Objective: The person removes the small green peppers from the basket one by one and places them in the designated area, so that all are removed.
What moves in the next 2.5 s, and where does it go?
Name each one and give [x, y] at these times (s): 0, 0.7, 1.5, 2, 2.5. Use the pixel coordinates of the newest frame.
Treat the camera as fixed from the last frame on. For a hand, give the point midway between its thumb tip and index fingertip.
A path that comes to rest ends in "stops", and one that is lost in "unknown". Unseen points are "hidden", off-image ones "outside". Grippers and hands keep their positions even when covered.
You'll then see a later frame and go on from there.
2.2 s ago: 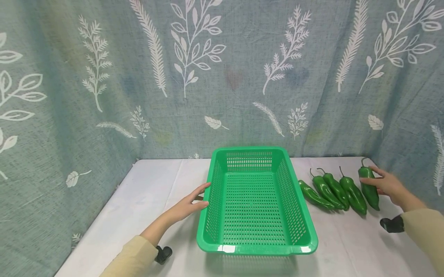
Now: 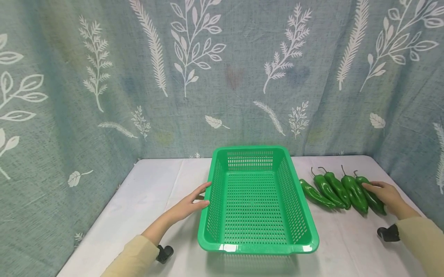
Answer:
right hand: [361, 182] [345, 179] [321, 203] [322, 211] [320, 213]

